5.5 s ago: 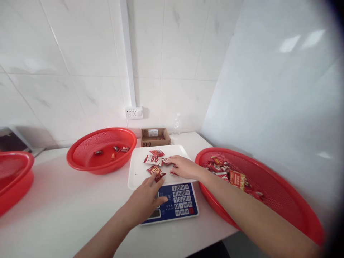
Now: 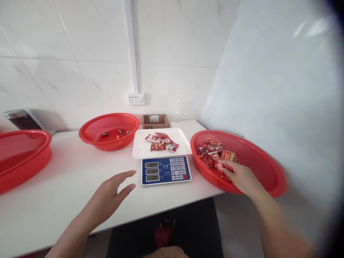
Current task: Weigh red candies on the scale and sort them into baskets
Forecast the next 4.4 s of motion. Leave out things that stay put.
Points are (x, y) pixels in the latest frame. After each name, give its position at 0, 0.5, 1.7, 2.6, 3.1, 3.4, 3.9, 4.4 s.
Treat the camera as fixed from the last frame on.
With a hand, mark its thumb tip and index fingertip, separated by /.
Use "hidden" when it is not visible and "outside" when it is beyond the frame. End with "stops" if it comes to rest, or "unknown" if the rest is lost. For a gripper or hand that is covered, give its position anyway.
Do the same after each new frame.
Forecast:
red plastic basket: (109, 131) (109, 131) (109, 131) hidden hidden (77, 126) stops
red plastic basket: (23, 158) (23, 158) (23, 158) (23, 158) (23, 158) (53, 148) (116, 128) (116, 128)
bunch of red and white candy packets: (156, 141) (156, 141) (156, 141) (156, 141) (156, 141) (156, 141) (162, 140) (155, 125)
left hand: (133, 183)/(135, 172) (132, 172)/(134, 164) (119, 140)/(117, 138) unknown

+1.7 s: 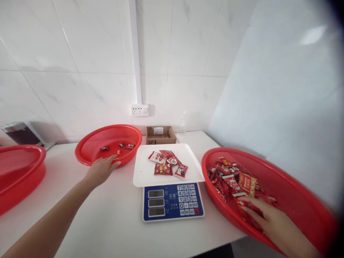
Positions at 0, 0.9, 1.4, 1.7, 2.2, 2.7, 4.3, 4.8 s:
red plastic basket: (109, 145) hidden hidden (52, 171) stops
red plastic basket: (20, 176) (20, 176) (20, 176) (50, 168) (113, 153) stops
bunch of red and white candy packets: (161, 161) (161, 161) (161, 161) (161, 161) (168, 161) (159, 143) hidden (100, 163)
red candy packet: (181, 171) (181, 171) (181, 171) (181, 171) (181, 171) (181, 171) hidden (114, 158)

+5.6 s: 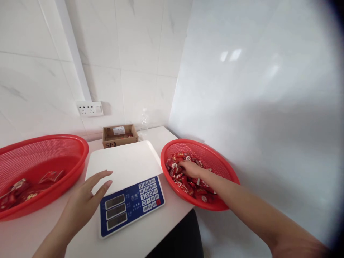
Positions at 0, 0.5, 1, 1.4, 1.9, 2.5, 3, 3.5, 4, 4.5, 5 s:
handful of small red candies: (180, 168) (182, 142) (138, 153) (131, 161) (129, 165) stops
large red candy packet: hidden hidden hidden hidden hidden hidden (179, 165) (165, 157) (145, 146) (133, 163) (133, 163)
bunch of dark red candy packets: hidden hidden hidden hidden hidden hidden hidden hidden (152, 139) (181, 170) (205, 191)
left hand: (110, 182)/(110, 173) (106, 184)/(107, 175) (112, 188)/(116, 178) (117, 189)/(121, 178) (125, 189)/(126, 174) (122, 190)/(123, 176) (120, 193)/(121, 177) (119, 192)/(121, 177) (123, 184)/(123, 174) (65, 205)/(67, 198) (69, 224)/(70, 218)
right hand: (182, 173)/(177, 168) (177, 144)/(176, 142) (133, 150)/(132, 145) (138, 161)/(131, 148) (159, 155)/(153, 147) (178, 170)/(176, 156) (180, 174)/(177, 164) unknown

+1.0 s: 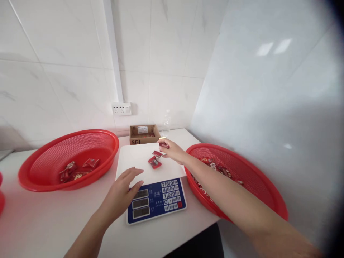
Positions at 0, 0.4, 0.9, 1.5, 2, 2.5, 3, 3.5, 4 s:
handful of small red candies: (160, 152) (154, 159) (151, 162) stops
large red candy packet: hidden hidden hidden hidden (202, 170) (188, 159) (170, 146) (157, 160) (157, 160)
bunch of dark red candy packets: hidden hidden hidden hidden hidden hidden (178, 139) (209, 175) (236, 203)
left hand: (141, 180)/(143, 172) (144, 182)/(147, 173) (150, 184)/(151, 170) (147, 184)/(148, 172) (146, 186)/(146, 172) (145, 186)/(146, 172) (148, 179)/(148, 170) (106, 187)/(106, 181) (109, 203)/(108, 199)
right hand: (158, 148)/(157, 143) (162, 160)/(156, 147) (184, 156)/(177, 147) (201, 175)/(199, 160) (204, 179)/(199, 168) unknown

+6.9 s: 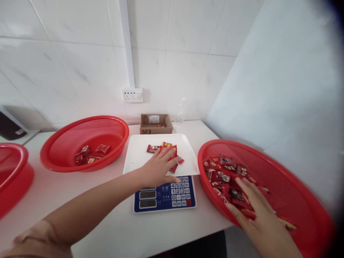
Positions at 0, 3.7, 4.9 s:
red plastic basket: (86, 143) (23, 211) (29, 184)
handful of small red candies: (160, 150) (150, 158) (150, 158)
large red candy packet: (169, 152) (150, 154) (138, 129)
left hand: (181, 182)/(181, 158) (28, 145)/(35, 132) (138, 132)/(141, 125)
right hand: (230, 200)/(235, 178) (223, 205)/(220, 187) (224, 205)/(221, 187)

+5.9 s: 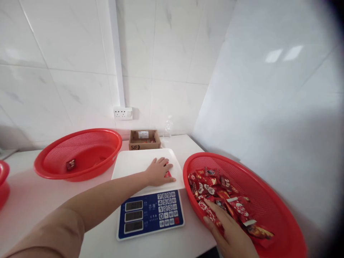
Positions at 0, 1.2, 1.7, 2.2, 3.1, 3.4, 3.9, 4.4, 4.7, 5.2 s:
handful of red patterned candies: hidden hidden hidden (197, 181) (198, 159) (165, 164) (161, 168) (157, 167) (156, 166) (150, 166)
right hand: (206, 217)/(203, 201) (213, 205)/(201, 191) (199, 186)/(192, 176) (193, 190)/(195, 170) (198, 156)/(198, 155) (161, 158)/(161, 157) (157, 160)/(156, 154) (162, 152)/(159, 148) (159, 158)/(156, 157) (146, 156)/(142, 149)

